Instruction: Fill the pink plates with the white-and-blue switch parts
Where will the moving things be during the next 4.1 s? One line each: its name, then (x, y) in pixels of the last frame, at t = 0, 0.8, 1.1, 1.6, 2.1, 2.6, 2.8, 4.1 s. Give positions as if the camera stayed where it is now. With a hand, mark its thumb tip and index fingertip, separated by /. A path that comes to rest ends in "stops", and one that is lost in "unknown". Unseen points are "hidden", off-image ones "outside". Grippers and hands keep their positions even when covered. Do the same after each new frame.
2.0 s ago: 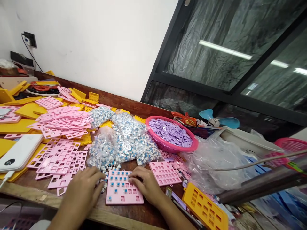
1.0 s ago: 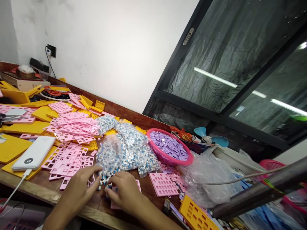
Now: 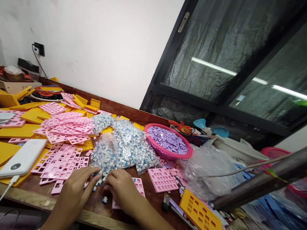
white-and-blue switch: (105, 200) (105, 200) (105, 200) (105, 200) (105, 200) (108, 198) (124, 190) hidden
left hand: (99, 177)/(100, 171) (130, 201)/(129, 204) (130, 200)/(128, 206) (130, 204)/(129, 208) (97, 186)/(98, 186) (91, 186)/(94, 185) (92, 186)/(94, 187) (132, 188)/(132, 192)
right hand: (106, 186)/(107, 184) (139, 187)/(137, 186) (139, 188)/(137, 186) (138, 187)/(137, 188) (130, 187)/(130, 187) (110, 203)/(105, 197) (127, 193)/(120, 186) (137, 183)/(136, 183)

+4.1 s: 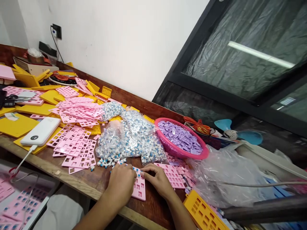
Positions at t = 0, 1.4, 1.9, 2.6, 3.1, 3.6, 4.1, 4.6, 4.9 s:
left hand: (135, 176)/(135, 180) (89, 169)/(99, 170) (94, 163)/(104, 163) (137, 182)/(140, 182) (139, 181)/(138, 184) (136, 180)/(136, 183) (118, 164)/(120, 164) (107, 157)/(109, 158) (101, 155)/(102, 157)
right hand: (141, 172)/(140, 172) (109, 178)/(109, 175) (113, 171)/(109, 169) (144, 184)/(142, 180) (143, 183)/(144, 180) (145, 180)/(142, 178) (145, 180)/(142, 181) (118, 163)/(116, 160) (117, 158)/(114, 158)

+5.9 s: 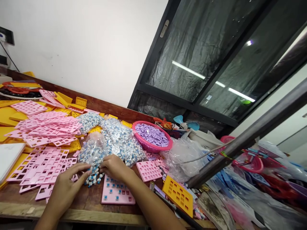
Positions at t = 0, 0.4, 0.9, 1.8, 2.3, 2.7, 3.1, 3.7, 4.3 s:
pink plate with square holes: (118, 190) (121, 190) (120, 188) (117, 196) (117, 194) (120, 192) stops
left hand: (91, 173)/(91, 168) (124, 193)/(128, 195) (124, 191)/(128, 195) (91, 183)/(96, 181) (95, 179)/(99, 177) (113, 185)/(116, 182) (124, 195)/(129, 193) (128, 196)/(132, 200) (126, 196)/(128, 200)
right hand: (102, 169)/(102, 171) (134, 188)/(134, 189) (133, 191)/(132, 192) (99, 185)/(98, 181) (103, 177)/(102, 178) (131, 182)/(129, 182) (135, 204)/(132, 201) (133, 209)/(129, 209) (131, 206)/(129, 207)

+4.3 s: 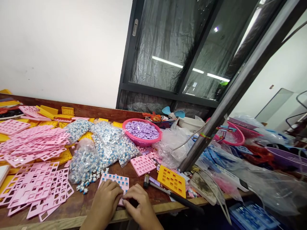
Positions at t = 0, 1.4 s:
left hand: (121, 193)/(123, 196) (111, 201)/(109, 179)
right hand: (125, 200)/(123, 201) (112, 222)/(117, 182)

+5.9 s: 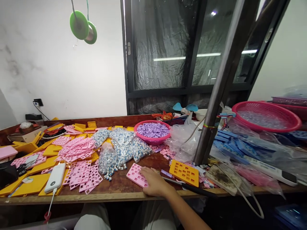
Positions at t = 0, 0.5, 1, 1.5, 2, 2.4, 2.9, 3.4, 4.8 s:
pink plate with square holes: (139, 176) (129, 182) stops
right hand: (145, 189)/(139, 174) (132, 173)/(128, 170) (127, 167)/(126, 167) (125, 163)/(123, 166) (124, 172)/(122, 170) (123, 173)/(120, 173) (122, 167)/(121, 168) (126, 167)/(124, 167) (124, 175)/(123, 173)

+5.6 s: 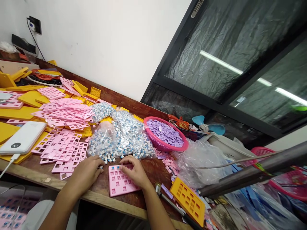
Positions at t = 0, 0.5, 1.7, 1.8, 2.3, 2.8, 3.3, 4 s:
left hand: (101, 169)/(104, 169) (101, 165)/(108, 162) (114, 170)/(115, 173) (114, 170)/(114, 173) (112, 171)/(112, 176) (113, 171)/(114, 175) (110, 173)/(112, 173) (100, 172)/(106, 173)
right hand: (121, 167)/(120, 165) (116, 161)/(113, 161) (126, 168)/(125, 164) (126, 168)/(125, 166) (125, 168)/(125, 167) (126, 167)/(125, 167) (126, 167)/(124, 166) (125, 160)/(122, 159)

